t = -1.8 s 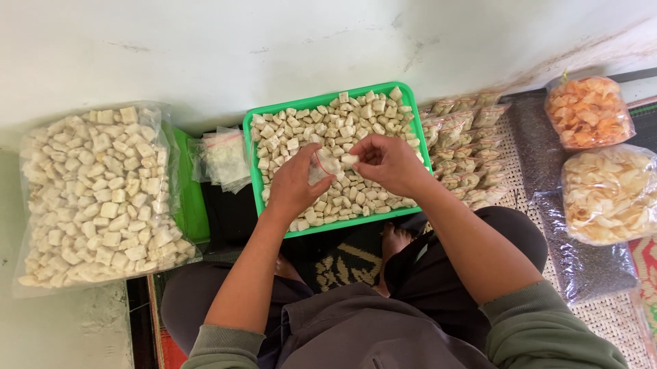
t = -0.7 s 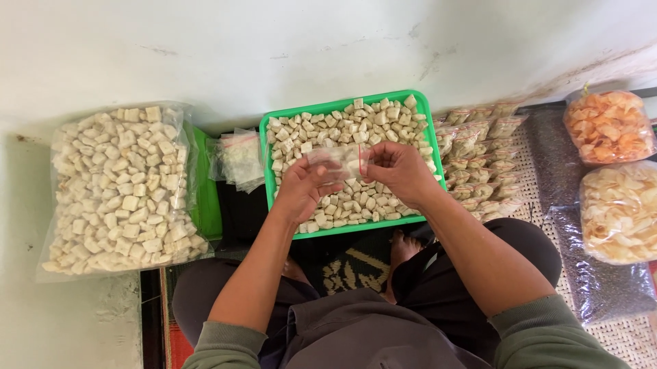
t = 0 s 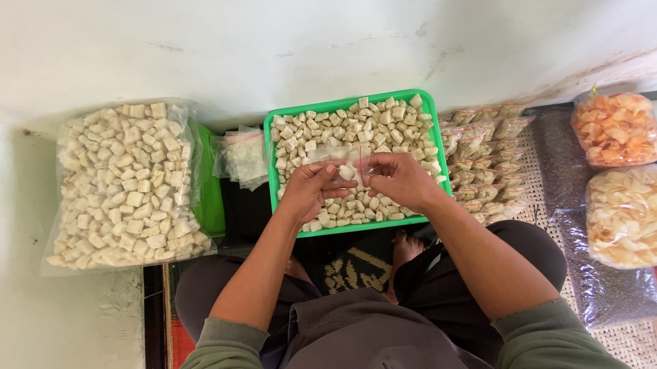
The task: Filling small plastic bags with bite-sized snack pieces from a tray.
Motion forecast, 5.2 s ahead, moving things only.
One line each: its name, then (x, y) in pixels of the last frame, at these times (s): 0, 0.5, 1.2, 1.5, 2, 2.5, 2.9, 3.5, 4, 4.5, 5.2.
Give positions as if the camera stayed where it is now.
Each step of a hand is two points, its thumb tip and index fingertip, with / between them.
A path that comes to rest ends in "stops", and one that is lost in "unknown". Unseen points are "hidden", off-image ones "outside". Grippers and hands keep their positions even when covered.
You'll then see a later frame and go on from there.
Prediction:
small clear zip bag with red seal: (339, 165) (341, 167) (342, 168) (343, 165) (342, 163) (343, 165) (342, 169) (342, 170) (343, 178) (342, 178) (341, 161)
cream square snack piece: (347, 172) (339, 178) (343, 180) (339, 173) (335, 169) (330, 169) (326, 174) (320, 173) (323, 179) (323, 183) hidden
left hand: (333, 166)/(341, 164) (336, 168)/(346, 165) (337, 174)/(342, 167) (344, 185)/(341, 162) (337, 174)/(335, 163) (335, 176)/(332, 163) (339, 183)/(336, 168) (329, 185)/(329, 167) (323, 164)/(330, 164) (324, 165)/(330, 164) (322, 168)/(320, 157)
right hand: (370, 183)/(359, 171) (359, 184)/(351, 176) (361, 187)/(349, 167) (359, 186)/(353, 174) (357, 188)/(350, 176) (361, 187)/(348, 172) (357, 194)/(346, 187) (361, 191)/(341, 173) (365, 196)/(336, 170) (362, 199)/(333, 175) (410, 150)/(401, 143)

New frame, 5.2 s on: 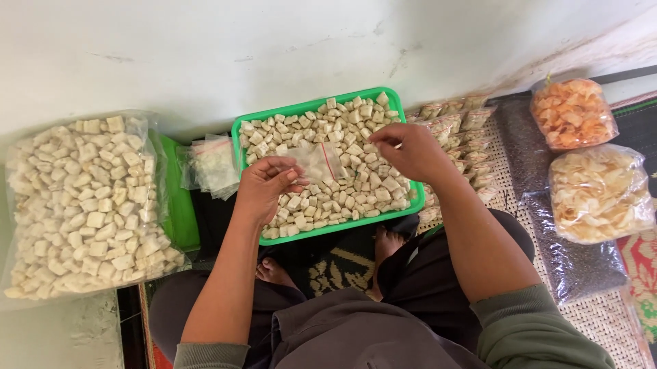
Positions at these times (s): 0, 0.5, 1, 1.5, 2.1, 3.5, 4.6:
small clear zip bag with red seal: (314, 163) (310, 159) (303, 159) (299, 157) (298, 157) (306, 169) (307, 175)
left hand: (295, 171)/(292, 161) (287, 171)/(284, 158) (282, 170)/(277, 158) (276, 170)/(272, 159) (275, 171)/(269, 159) (291, 177)/(286, 166) (296, 181)/(293, 169)
right hand: (382, 147)/(372, 141) (360, 156)/(358, 147) (352, 164)/(347, 152) (341, 161)/(338, 152) (344, 170)/(337, 158) (335, 180)/(337, 165) (325, 185)/(325, 159)

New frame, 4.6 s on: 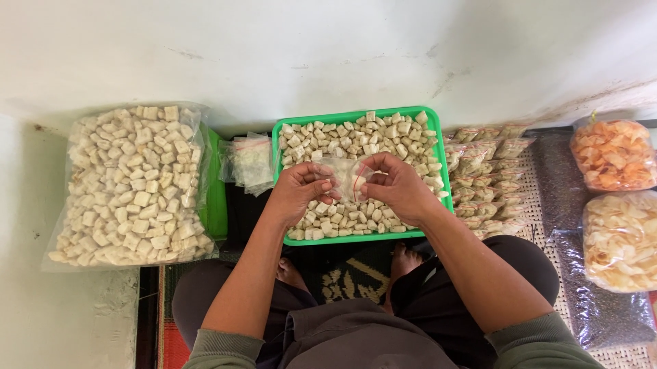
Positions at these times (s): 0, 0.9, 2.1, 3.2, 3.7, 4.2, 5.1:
small clear zip bag with red seal: (342, 178) (348, 185) (351, 195) (353, 198) (351, 199) (351, 194) (338, 178)
cream square snack piece: (359, 184) (361, 186) (343, 202) (344, 201) (345, 203) (340, 197) (322, 180)
left hand: (330, 182)/(328, 171) (332, 188)/(331, 175) (338, 196)/(338, 184) (336, 203)/(337, 183) (340, 207)/(340, 185) (343, 205)/(339, 190) (326, 185)/(321, 168)
right hand: (359, 189)/(361, 165) (360, 189)/(369, 187) (351, 207)/(355, 199) (353, 199)/(357, 194) (351, 202)/(356, 200) (356, 187)/(356, 197) (394, 164)/(391, 155)

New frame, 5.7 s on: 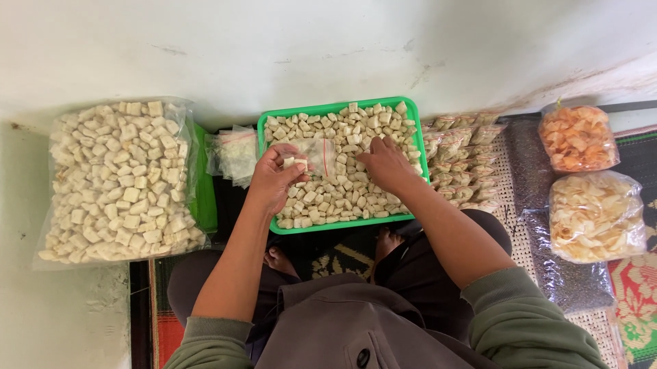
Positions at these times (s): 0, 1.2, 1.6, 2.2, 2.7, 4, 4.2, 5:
small clear zip bag with red seal: (313, 158) (314, 155) (315, 155) (319, 160) (322, 162) (327, 167) (328, 168) (333, 169)
cream square snack piece: (288, 162) (289, 160) (289, 161) (294, 165) (301, 168) (310, 172) (311, 173) (315, 176)
cream square snack piece: (301, 163) (301, 162) (301, 163) (306, 167) (312, 169) (322, 173) (323, 174) hidden
cream square snack piece: hidden hidden hidden (347, 158) (343, 161) (340, 165) (338, 166) (330, 168)
left hand: (306, 166)/(295, 149) (305, 164)/(294, 149) (307, 165)/(294, 149) (310, 167)/(300, 153) (316, 170)/(307, 156) (326, 176)/(316, 159) (327, 177)/(318, 161) (331, 179)/(322, 164)
right hand: (368, 165)/(363, 162) (364, 167)/(366, 163) (364, 169)/(366, 160) (351, 166)/(354, 154) (345, 167)/(351, 158) (337, 168)/(343, 159) (336, 167)/(344, 157) (335, 171)/(339, 163)

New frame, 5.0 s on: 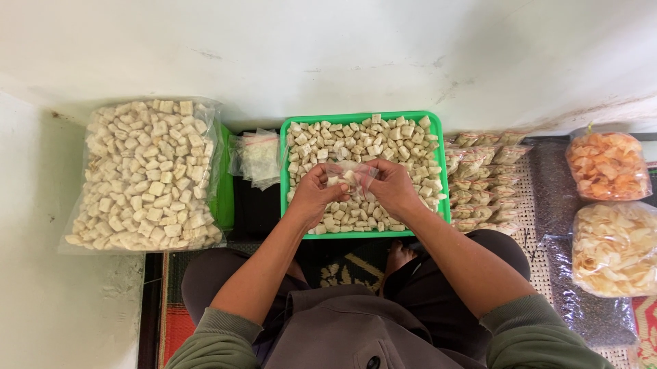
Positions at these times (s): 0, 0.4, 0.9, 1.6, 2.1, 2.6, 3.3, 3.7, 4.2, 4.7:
cream square snack piece: (348, 175) (347, 176) (347, 176) (344, 175) (343, 174) (346, 176) (345, 176) (342, 177) (339, 181) (336, 183)
left hand: (348, 186)/(340, 171) (348, 186)/(340, 171) (349, 186)/(344, 173) (338, 175)/(340, 170) (338, 178)/(336, 170) (340, 179)/(338, 163) (347, 186)/(343, 168) (348, 188)/(346, 171) (340, 175)/(342, 175) (348, 188)/(345, 181)
right hand: (353, 178)/(358, 171) (350, 186)/(355, 171) (355, 177)/(360, 174) (353, 183)/(356, 177) (352, 185)/(352, 180) (354, 184)/(352, 162) (356, 179)/(355, 178) (356, 183)/(360, 180) (353, 185)/(359, 185) (354, 186)/(366, 190)

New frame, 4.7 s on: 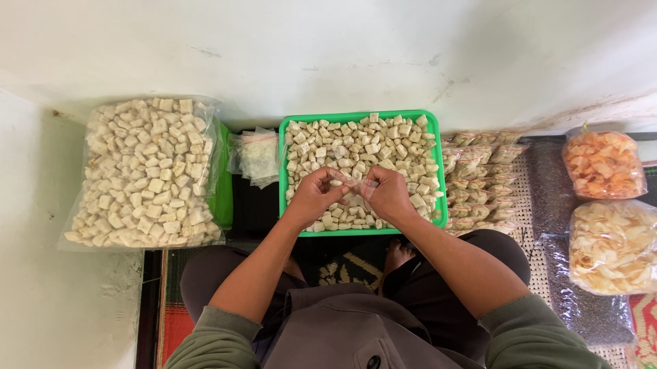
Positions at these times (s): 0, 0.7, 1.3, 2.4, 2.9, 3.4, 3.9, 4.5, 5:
small clear zip bag with red seal: (353, 186) (342, 174) (336, 169) (330, 162) (331, 162) (333, 160) (334, 162) (337, 165) (335, 160)
cream square snack piece: (336, 182) (312, 170) (307, 165) (303, 162) (303, 162) (304, 161) (306, 163) (309, 164) hidden
cream square snack piece: hidden hidden hidden hidden hidden (386, 158) (365, 165) (383, 157) hidden
left hand: (348, 188)/(344, 181) (326, 173)/(319, 166) (319, 167)/(312, 159) (314, 162)/(306, 156) (315, 162)/(307, 156) (315, 161)/(307, 154) (319, 163)/(311, 156) (321, 163)/(316, 158) (312, 157)/(311, 154)
right hand: (354, 185)/(366, 190) (395, 163)/(392, 158) (393, 170)/(392, 164) (373, 172)/(377, 165) (376, 172)/(378, 167) (388, 160)/(391, 149) (371, 175)/(375, 159) (387, 160)/(391, 152) (398, 175)/(397, 173)

